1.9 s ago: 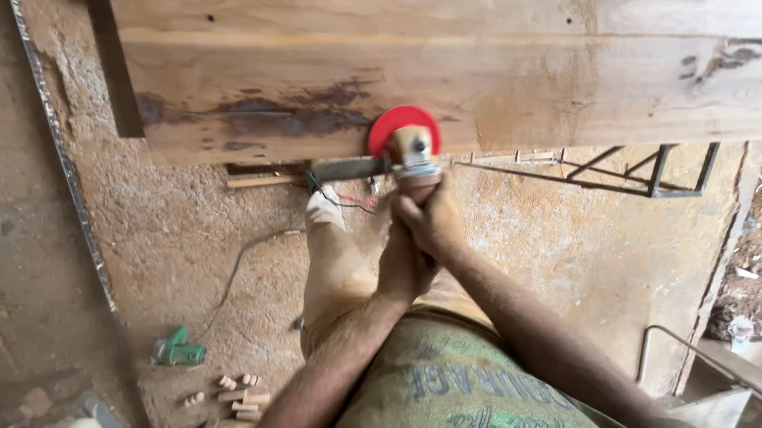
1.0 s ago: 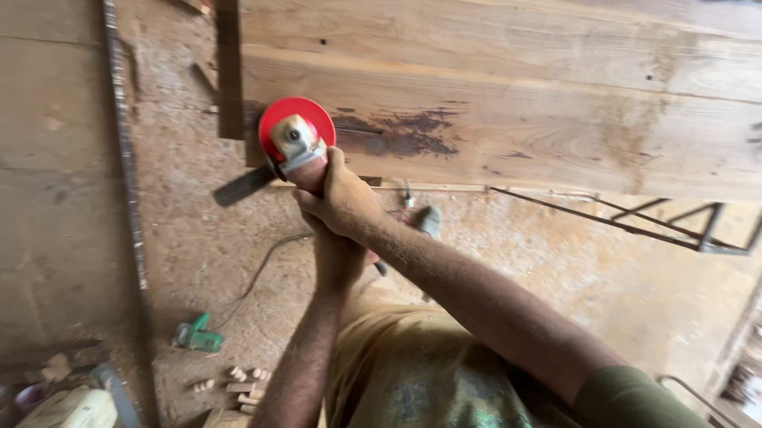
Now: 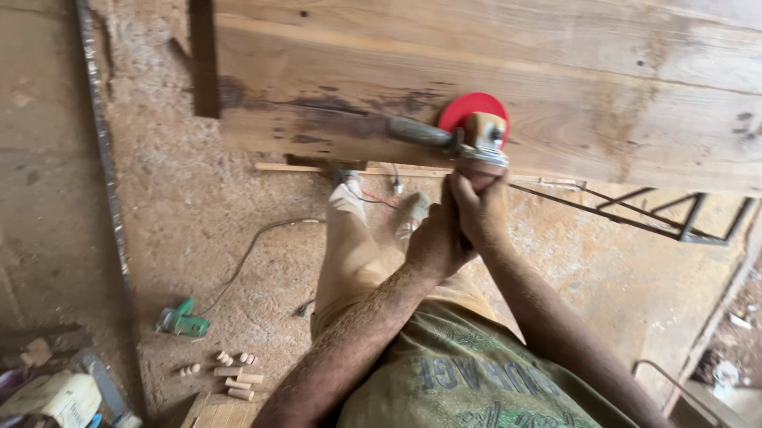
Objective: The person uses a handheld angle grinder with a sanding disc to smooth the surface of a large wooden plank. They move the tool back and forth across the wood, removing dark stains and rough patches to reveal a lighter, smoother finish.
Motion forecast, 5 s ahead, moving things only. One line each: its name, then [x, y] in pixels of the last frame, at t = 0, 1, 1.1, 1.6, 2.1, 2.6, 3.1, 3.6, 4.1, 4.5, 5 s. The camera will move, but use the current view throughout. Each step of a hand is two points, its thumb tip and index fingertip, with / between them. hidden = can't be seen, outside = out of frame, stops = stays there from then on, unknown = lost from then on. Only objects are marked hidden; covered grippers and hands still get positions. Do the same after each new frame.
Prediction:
angle grinder with red sanding disc: [481, 158] [421, 141] [439, 142] [497, 158] [311, 148] [434, 156] [403, 165] [554, 176] [464, 146] [334, 146] [547, 153]
left hand: [483, 234]/[445, 177] [453, 218]/[399, 164] [466, 220]/[414, 165] [489, 236]/[454, 181] [367, 210]/[326, 181] [468, 230]/[414, 178] [431, 230]/[407, 193] [555, 246]/[525, 215] [479, 211]/[462, 190] [389, 210]/[353, 180] [539, 224]/[510, 169]
right hand: [457, 175]/[491, 160] [401, 164]/[442, 136] [418, 166]/[459, 142] [469, 172]/[495, 159] [306, 184]/[341, 147] [417, 181]/[453, 155] [388, 194]/[417, 176] [534, 193]/[544, 178] [443, 174]/[471, 156] [328, 181]/[359, 146] [522, 171]/[527, 161]

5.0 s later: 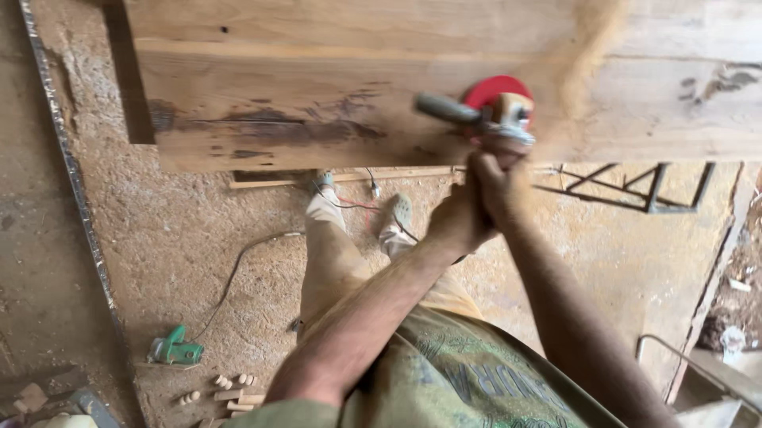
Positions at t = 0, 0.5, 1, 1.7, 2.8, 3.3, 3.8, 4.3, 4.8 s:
angle grinder with red sanding disc: [504, 138] [371, 151] [493, 142] [433, 153] [222, 143] [430, 116] [580, 120] [534, 119] [208, 112]
left hand: [503, 213]/[468, 159] [416, 212]/[394, 180] [505, 213]/[473, 175] [490, 218]/[470, 198] [305, 199]/[247, 177] [465, 198]/[421, 149] [596, 188]/[563, 150] [528, 187]/[505, 141] [280, 164]/[233, 136]
right hand: [481, 160]/[487, 148] [363, 182]/[392, 157] [469, 161]/[495, 147] [428, 184]/[450, 163] [227, 181]/[259, 146] [411, 145]/[450, 116] [553, 142]/[577, 127] [508, 136]/[530, 125] [213, 147]/[245, 98]

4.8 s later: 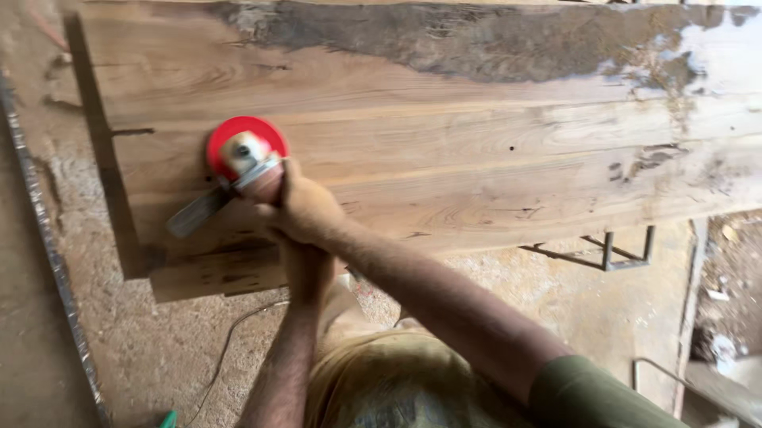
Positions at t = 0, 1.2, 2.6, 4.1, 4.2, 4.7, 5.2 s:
angle grinder with red sanding disc: [260, 175] [616, 125] [512, 120] [402, 98] [450, 95] [554, 128] [390, 124]
left hand: [323, 214]/[279, 194] [618, 192]/[590, 151] [517, 164]/[508, 153] [406, 151]/[409, 135] [466, 153]/[454, 132] [552, 190]/[516, 149] [442, 179]/[420, 164]
right hand: [264, 204]/[287, 161] [593, 141]/[594, 128] [494, 143]/[517, 127] [388, 128]/[420, 105] [434, 125]/[465, 104] [532, 143]/[552, 137] [396, 156]/[415, 122]

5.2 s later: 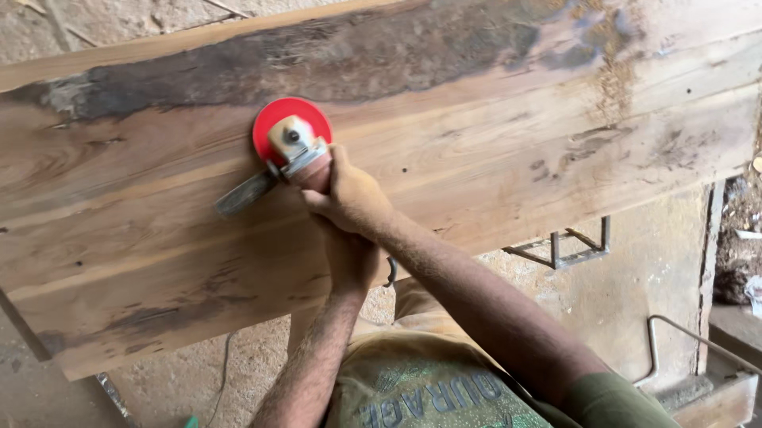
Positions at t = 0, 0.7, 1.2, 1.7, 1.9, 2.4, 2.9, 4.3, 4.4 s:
angle grinder with red sanding disc: [306, 159] [528, 132] [298, 185] [372, 163] [479, 126] [608, 110] [434, 108] [387, 107] [430, 95]
left hand: [368, 210]/[352, 192] [541, 200]/[507, 162] [334, 230]/[343, 208] [437, 219]/[398, 192] [528, 193]/[484, 159] [607, 179]/[572, 127] [465, 175]/[420, 140] [454, 156]/[436, 140] [468, 147]/[448, 131]
right hand: [314, 193]/[335, 152] [508, 153]/[516, 142] [305, 223]/[324, 195] [372, 196]/[397, 154] [469, 152]/[487, 129] [586, 125]/[586, 114] [421, 135]/[432, 119] [387, 141]/[413, 105] [425, 128]/[449, 102]

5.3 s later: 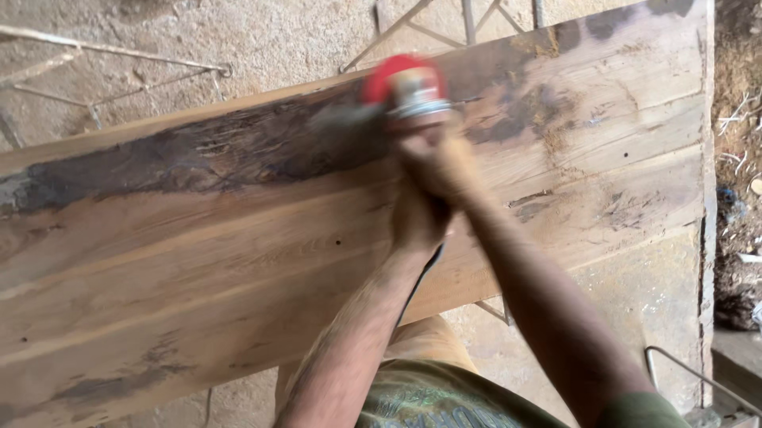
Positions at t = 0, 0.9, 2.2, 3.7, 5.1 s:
angle grinder with red sanding disc: [419, 113] [368, 144] [350, 122] [317, 140] [273, 175]
left hand: [481, 166]/[463, 152] [434, 190]/[404, 171] [413, 191]/[359, 158] [358, 225]/[302, 187] [339, 243]/[300, 214]
right hand: [404, 143]/[430, 116] [370, 180]/[396, 129] [344, 162]/[383, 123] [301, 167]/[343, 136] [273, 209]/[314, 165]

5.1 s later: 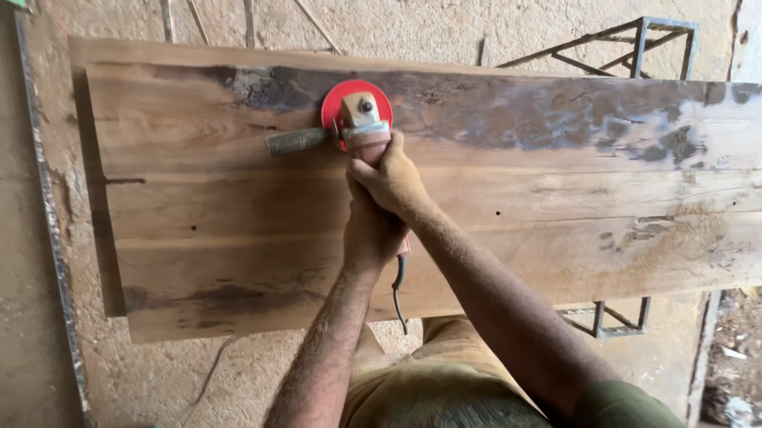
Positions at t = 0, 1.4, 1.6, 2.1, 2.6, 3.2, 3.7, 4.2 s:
angle grinder with red sanding disc: [367, 133] [320, 147] [302, 119] [241, 114] [387, 120] [361, 139] [509, 158] [441, 146]
left hand: [417, 194]/[378, 172] [366, 200]/[328, 176] [344, 173]/[316, 152] [263, 165]/[269, 145] [382, 168]/[406, 158] [405, 189]/[394, 173] [496, 197]/[468, 174] [515, 194]/[482, 168]
right hand: [357, 163]/[393, 137] [307, 178]/[346, 143] [300, 154]/[334, 125] [242, 146]/[271, 121] [369, 149]/[395, 130] [353, 172]/[385, 146] [484, 173]/[496, 165] [430, 175]/[459, 146]

